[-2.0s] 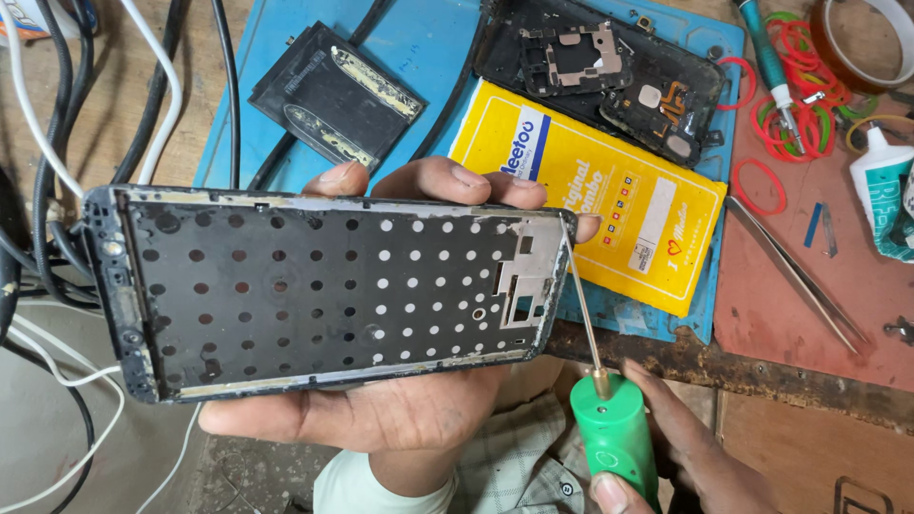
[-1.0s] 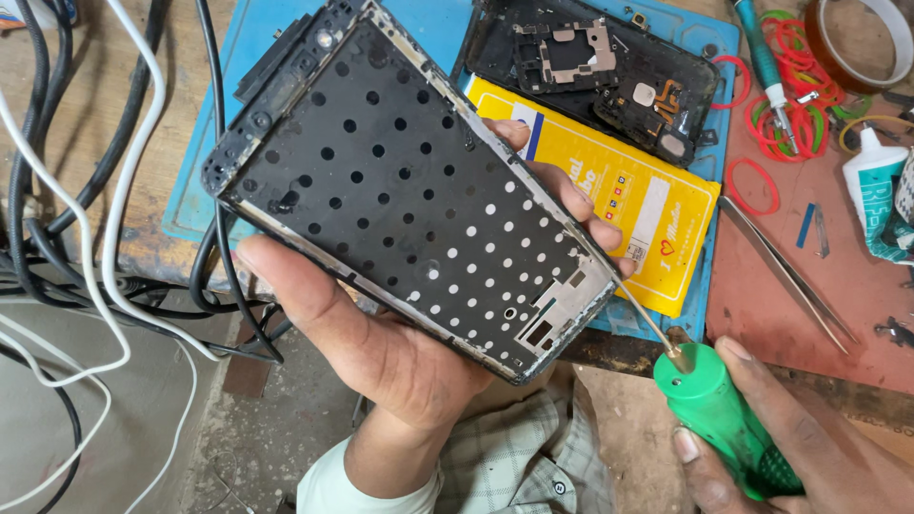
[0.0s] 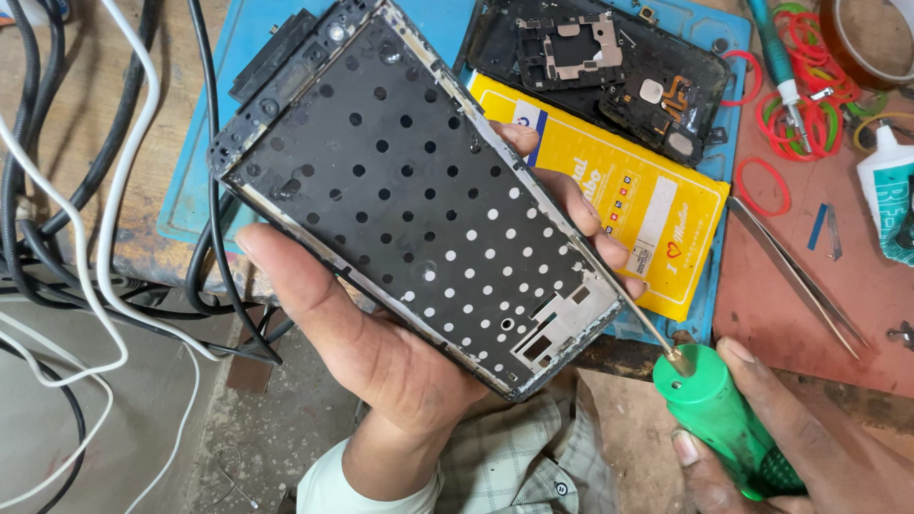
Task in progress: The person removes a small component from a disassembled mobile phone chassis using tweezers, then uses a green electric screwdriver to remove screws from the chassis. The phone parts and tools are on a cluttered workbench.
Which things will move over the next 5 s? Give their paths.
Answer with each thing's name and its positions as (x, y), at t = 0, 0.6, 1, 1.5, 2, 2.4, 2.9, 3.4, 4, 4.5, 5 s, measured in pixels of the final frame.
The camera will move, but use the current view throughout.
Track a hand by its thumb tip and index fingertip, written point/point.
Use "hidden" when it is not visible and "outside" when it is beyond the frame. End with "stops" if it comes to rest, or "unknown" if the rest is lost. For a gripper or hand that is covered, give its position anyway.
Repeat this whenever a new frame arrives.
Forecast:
black dotted phone chassis: (411, 203) (408, 202) (411, 201) (410, 203) (399, 199) (405, 205) (404, 209) (398, 202) (389, 207) (385, 210) (412, 211)
green electric screwdriver: (711, 404) (709, 406) (712, 407) (710, 405) (714, 405) (703, 401) (705, 405) (703, 409) (718, 421) (717, 423) (704, 409)
left hand: (243, 256)/(492, 177) (236, 249)/(490, 167) (231, 246)/(491, 164) (236, 248)/(488, 160) (217, 293)/(468, 171) (234, 269)/(486, 173) (235, 262)/(474, 177) (226, 262)/(474, 168) (222, 284)/(457, 176) (221, 291)/(455, 193) (246, 268)/(486, 190)
right hand: (698, 434)/(747, 344) (697, 438)/(742, 351) (700, 436)/(745, 349) (698, 435)/(743, 348) (699, 426)/(740, 344) (691, 432)/(736, 340) (695, 430)/(740, 341) (690, 441)/(734, 346) (707, 446)/(749, 362) (704, 449)/(751, 365) (695, 444)/(741, 349)

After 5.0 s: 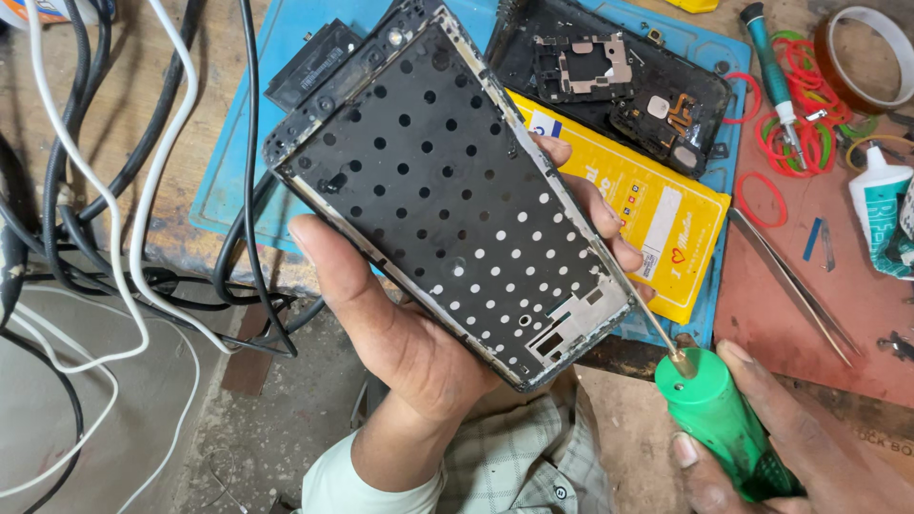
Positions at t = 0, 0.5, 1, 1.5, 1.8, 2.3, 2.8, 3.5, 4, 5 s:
green electric screwdriver: (710, 407) (705, 404) (699, 398) (696, 394) (696, 392) (694, 389) (691, 385) (689, 381) (686, 379) (680, 375)
right hand: (701, 441)/(747, 349) (699, 436)/(744, 350) (693, 435)/(743, 340) (689, 431)/(738, 331) (694, 424)/(745, 331) (689, 418)/(743, 330) (691, 425)/(738, 324) (687, 418)/(736, 320) (684, 415)/(736, 316) (677, 411)/(731, 316)

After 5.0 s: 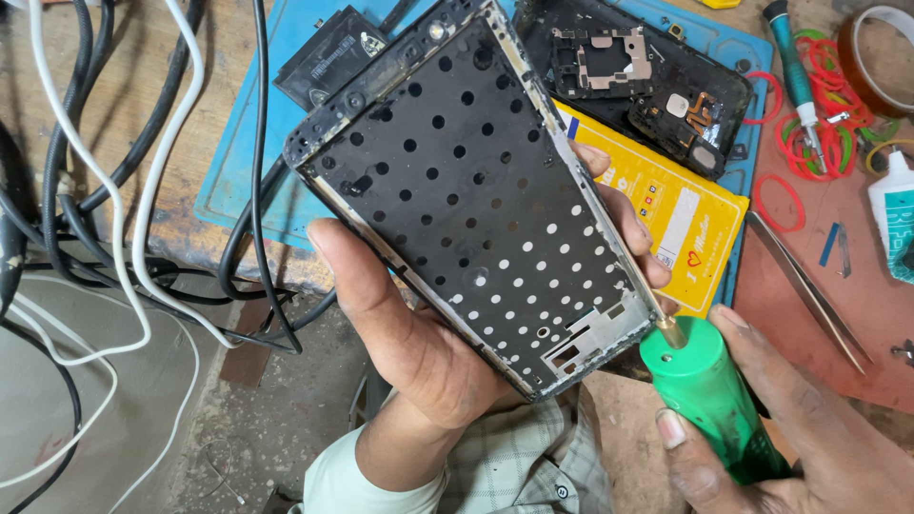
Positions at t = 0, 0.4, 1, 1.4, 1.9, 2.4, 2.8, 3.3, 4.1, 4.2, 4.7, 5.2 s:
black dotted phone chassis: (470, 201) (462, 197) (470, 199) (505, 206) (494, 220) (495, 223) (507, 224) (497, 223) (495, 223) stops
green electric screwdriver: (695, 381) (697, 385) (703, 391) (724, 392) (703, 390) (700, 388) (702, 388) (699, 387) stops
left hand: (300, 244)/(541, 184) (292, 242)/(530, 175) (302, 244)/(555, 180) (352, 245)/(594, 173) (336, 214)/(588, 167) (356, 245)/(567, 148) (377, 245)/(581, 141) (362, 245)/(565, 153) (357, 255)/(557, 165) (360, 261)/(557, 167) (357, 259)/(557, 149) (368, 254)/(568, 151)
right hand: (690, 418)/(751, 323) (690, 421)/(748, 324) (690, 431)/(742, 326) (722, 428)/(771, 341) (704, 421)/(748, 344) (689, 415)/(740, 336) (697, 409)/(747, 333) (690, 412)/(732, 333) (686, 412)/(733, 334) (688, 409)/(737, 332) (690, 409)/(736, 330) (688, 411)/(724, 335)

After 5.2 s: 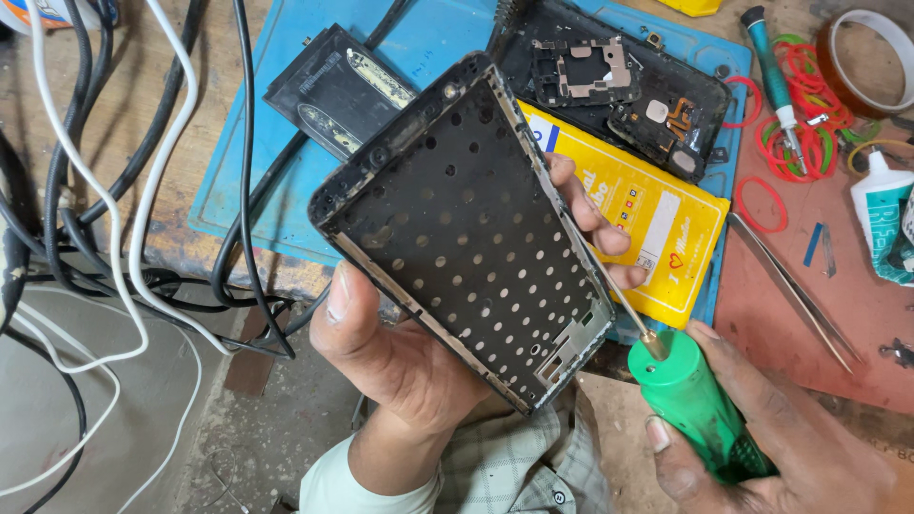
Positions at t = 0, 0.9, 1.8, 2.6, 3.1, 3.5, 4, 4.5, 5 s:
black dotted phone chassis: (464, 236) (493, 267) (508, 272) (504, 276) (501, 295) (498, 288) (491, 288) (487, 287) (482, 287)
green electric screwdriver: (680, 390) (685, 392) (683, 390) (672, 397) (656, 399) (669, 426) (656, 419) stops
left hand: (340, 261)/(541, 161) (372, 262)/(560, 176) (400, 312)/(551, 159) (396, 330)/(561, 169) (392, 320)/(572, 180) (389, 289)/(575, 200) (356, 264)/(553, 174) (356, 269)/(569, 210) (351, 265)/(566, 208)
right hand: (675, 413)/(707, 336) (674, 411)/(717, 326) (670, 411)/(716, 337) (659, 425)/(700, 335) (653, 435)/(706, 336) (672, 468)/(684, 361) (666, 464)/(673, 359) (658, 468)/(666, 361) (655, 467)/(664, 360)

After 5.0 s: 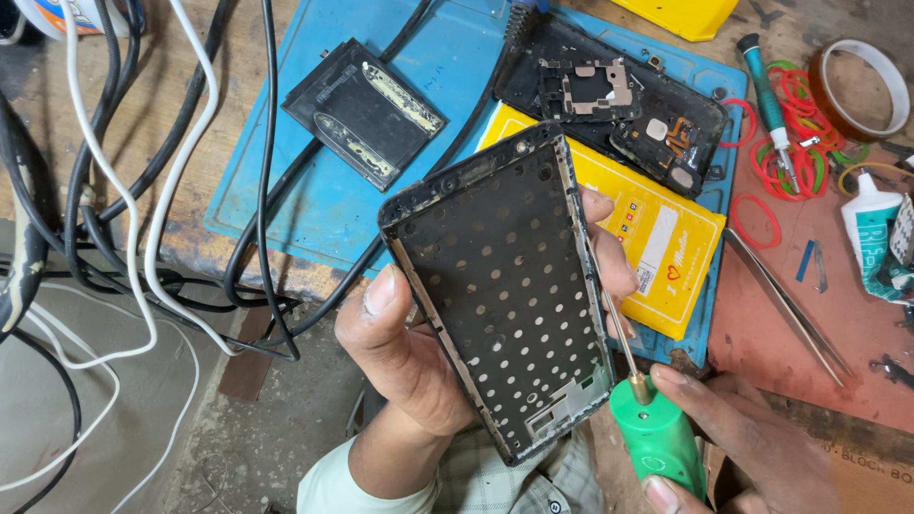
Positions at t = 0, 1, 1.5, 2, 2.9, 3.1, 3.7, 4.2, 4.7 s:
black dotted phone chassis: (501, 290) (512, 291) (518, 291) (520, 290) (528, 293) (529, 293) (530, 294) (533, 293) (536, 297)
left hand: (385, 264)/(579, 218) (406, 272)/(589, 207) (413, 279)/(592, 200) (419, 276)/(590, 215) (425, 287)/(603, 222) (428, 286)/(606, 221) (428, 285)/(607, 216) (431, 285)/(611, 212) (432, 292)/(616, 210)

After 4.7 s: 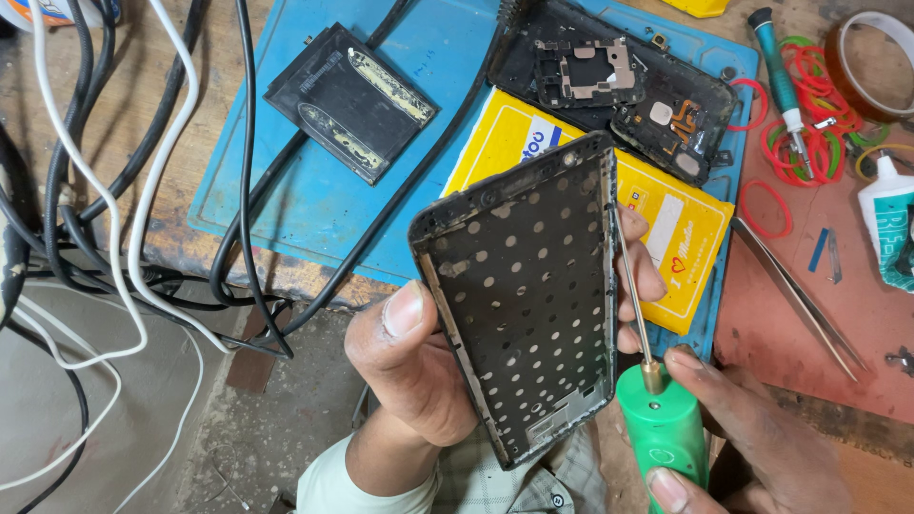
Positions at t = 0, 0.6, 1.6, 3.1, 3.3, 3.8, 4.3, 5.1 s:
left hand: (410, 296)/(611, 203) (431, 299)/(606, 198) (440, 292)/(604, 221) (407, 294)/(596, 196) (410, 293)/(596, 205) (423, 290)/(602, 200) (427, 293)/(608, 202) (435, 298)/(608, 201)

